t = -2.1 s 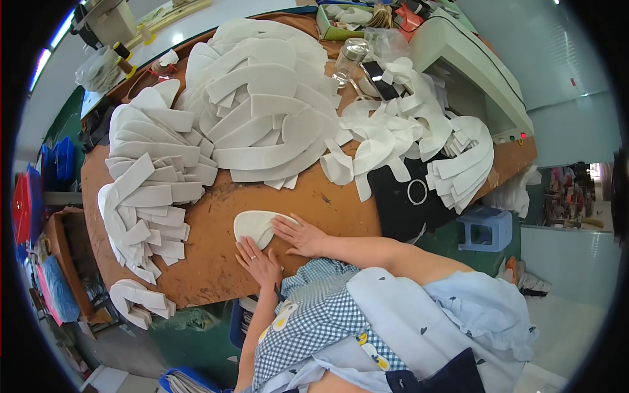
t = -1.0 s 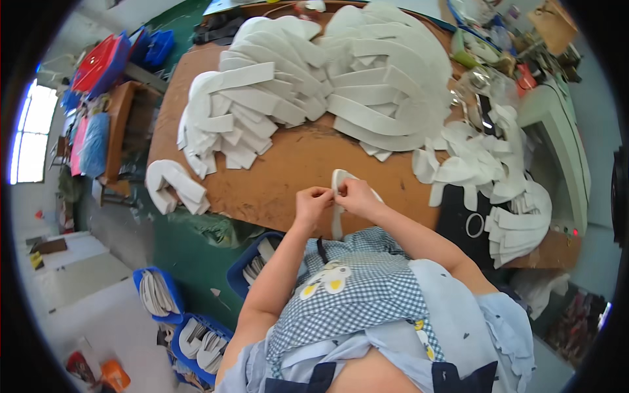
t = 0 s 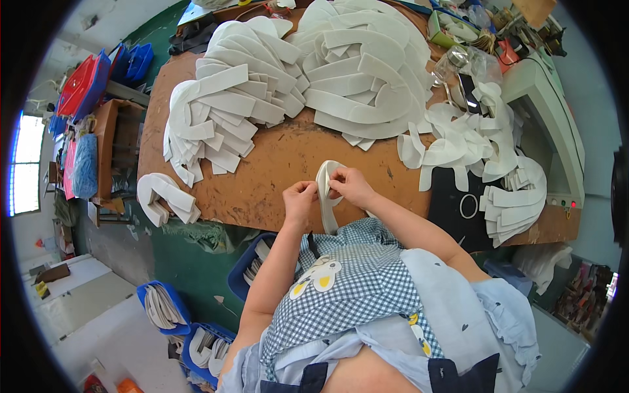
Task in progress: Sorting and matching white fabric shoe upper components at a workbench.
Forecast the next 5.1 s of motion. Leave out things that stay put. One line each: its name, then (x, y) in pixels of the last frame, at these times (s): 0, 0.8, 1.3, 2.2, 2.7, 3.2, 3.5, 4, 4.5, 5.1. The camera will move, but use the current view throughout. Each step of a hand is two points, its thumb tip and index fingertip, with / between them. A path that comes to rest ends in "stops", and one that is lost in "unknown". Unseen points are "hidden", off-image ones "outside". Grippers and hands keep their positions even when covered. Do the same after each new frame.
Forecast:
white U-shaped padded shoe upper: (327, 177) (341, 152) (378, 121) (218, 82) (223, 90) stops
white U-shaped padded shoe upper: hidden hidden (290, 167) (278, 171) (288, 173) (293, 209) (302, 194) (312, 170) stops
thin white fabric toe lining: (410, 150) (410, 150) (410, 150) (410, 150) (410, 150) (410, 150) (410, 150) (371, 151) (345, 183) (323, 179)
left hand: (313, 183)/(315, 184) (308, 173)/(311, 173) (267, 190)/(268, 189) (194, 106)/(189, 107) (314, 190)/(298, 169) (310, 236)/(310, 212) (316, 229)/(319, 202) (367, 195)/(367, 161) (327, 175)/(331, 176) (307, 184)/(305, 189)
right hand: (329, 182)/(331, 186) (330, 182)/(334, 163) (403, 114)/(398, 117) (426, 176)/(431, 164) (376, 163)/(375, 150) (298, 136)/(305, 111) (375, 154)/(383, 141) (386, 148)/(381, 151) (354, 149)/(347, 148) (331, 171)/(335, 169)

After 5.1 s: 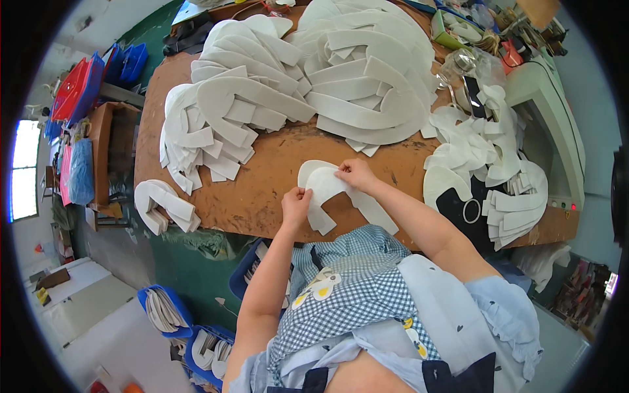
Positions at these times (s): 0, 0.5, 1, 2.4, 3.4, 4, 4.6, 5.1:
white U-shaped padded shoe upper: (316, 173) (316, 173) (316, 173) (316, 173) (316, 173) (316, 173) (304, 143) (188, 87)
thin white fabric toe lining: (326, 185) (318, 179) (318, 180) (314, 182) (319, 180) (314, 176) (311, 141) (205, 80)
left hand: (310, 189)/(308, 194) (306, 188)/(302, 196) (305, 187)/(302, 195) (308, 211)/(307, 218) (337, 199)/(342, 175) (330, 194)/(335, 173) (283, 158)/(279, 165) (177, 185)/(165, 206)
right hand: (335, 176)/(338, 174) (322, 167)/(327, 165) (323, 167)/(328, 165) (322, 165)/(327, 165) (359, 187)/(363, 182) (342, 197)/(344, 173) (366, 209)/(368, 184) (364, 211)/(366, 188)

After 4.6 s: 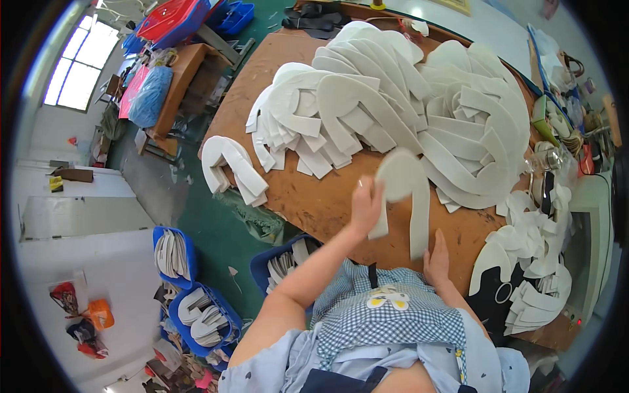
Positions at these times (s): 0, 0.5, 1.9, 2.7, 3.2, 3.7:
white U-shaped padded shoe upper: (405, 177) (310, 73) stops
thin white fabric toe lining: (400, 172) (317, 67) hidden hidden hidden hidden
white U-shaped padded shoe upper: (221, 150) (218, 153) (387, 204) (383, 209) (387, 208) (382, 210)
left hand: (380, 182)/(373, 186) (251, 154)/(228, 168) (413, 243)/(400, 232) (406, 246)/(393, 237) (415, 242)/(399, 235) (410, 261)/(401, 248)
right hand: (423, 254)/(435, 233) (419, 256)/(431, 236) outside outside outside outside

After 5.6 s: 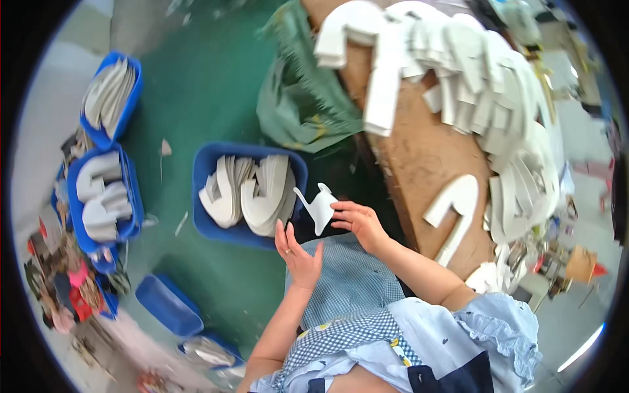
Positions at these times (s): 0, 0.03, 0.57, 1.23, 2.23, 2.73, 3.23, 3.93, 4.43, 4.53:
thin white fabric toe lining: (320, 208) (326, 209) (406, 237) (441, 210) (486, 183) (446, 200) (418, 163) (450, 224) (442, 226) (445, 224)
left hand: (317, 242)/(291, 225) (318, 239)/(294, 220) (412, 237)/(408, 231) (308, 285)/(303, 277) (305, 271)/(304, 262) (328, 216)/(333, 207) (347, 206)/(347, 198) (470, 251)/(471, 242) (456, 232)/(450, 232) (459, 229)/(452, 228)
right hand: (345, 211)/(334, 204) (352, 216)/(340, 208) (424, 249)/(430, 230) (460, 203)/(455, 197) (462, 214)/(460, 203) (454, 200)/(451, 195) (450, 195)/(449, 186) (475, 259)/(475, 253) (470, 245)/(466, 245) (473, 241)/(469, 241)

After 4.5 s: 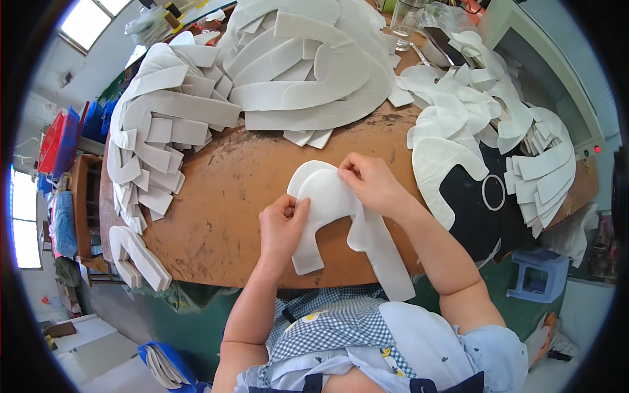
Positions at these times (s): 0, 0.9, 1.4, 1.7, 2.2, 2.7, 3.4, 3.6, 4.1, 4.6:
white U-shaped padded shoe upper: (319, 181) (319, 181) (319, 181) (319, 181) (319, 181) (319, 181) (319, 181) (316, 184) (320, 183) (340, 210)
thin white fabric toe lining: (327, 194) (317, 186) (311, 186) (311, 186) (327, 185) (327, 184) (328, 182) (320, 184) (321, 182) (335, 219)
left hand: (306, 201)/(304, 210) (297, 192)/(289, 199) (292, 234)/(278, 222) (294, 235)/(278, 222) (336, 210)/(338, 176) (341, 216)/(351, 185) (306, 204)/(288, 181) (301, 214)/(282, 199) (302, 215)/(291, 198) (329, 232)/(330, 217)
right hand: (342, 173)/(345, 176) (327, 164)/(334, 164) (327, 174)/(334, 164) (327, 173)/(333, 162) (369, 204)/(373, 186) (372, 216)/(373, 213) (342, 247)/(357, 207) (349, 209)/(359, 185) (349, 196)/(356, 178) (384, 174)/(368, 159)

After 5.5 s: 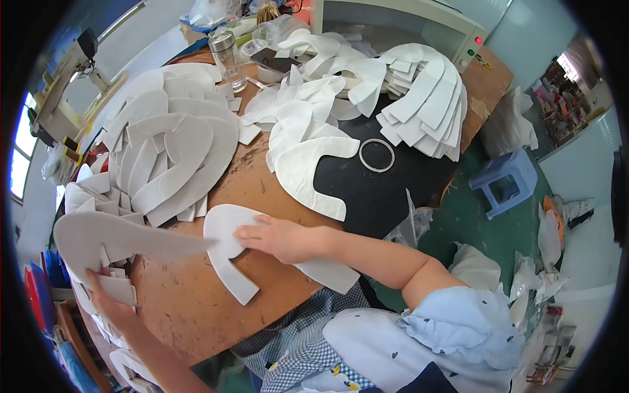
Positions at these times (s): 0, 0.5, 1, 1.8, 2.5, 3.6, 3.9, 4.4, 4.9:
white U-shaped padded shoe upper: (93, 239) (84, 270) stops
white U-shaped padded shoe upper: (232, 226) (250, 244) (250, 244) (250, 244) (250, 244) (250, 244) (250, 244) (250, 244) (240, 246)
thin white fabric toe lining: (301, 162) (307, 162) (304, 162) (237, 242) (237, 241) (239, 235) (239, 237) (240, 237) (234, 235)
left hand: (89, 270)/(91, 264) (151, 281)/(134, 271) (264, 294)/(240, 268) (225, 274)/(230, 281) (224, 268)/(227, 279) (266, 258)/(252, 228) (269, 260)/(259, 230) (233, 242)/(213, 223) (239, 273)/(220, 264)
right hand: (270, 247)/(247, 245) (320, 158)/(318, 137) (327, 165)/(327, 142) (249, 227)/(255, 230) (247, 223)/(256, 222) (282, 232)/(283, 217) (283, 234)/(282, 217) (262, 277)/(249, 235) (247, 264)/(249, 256)

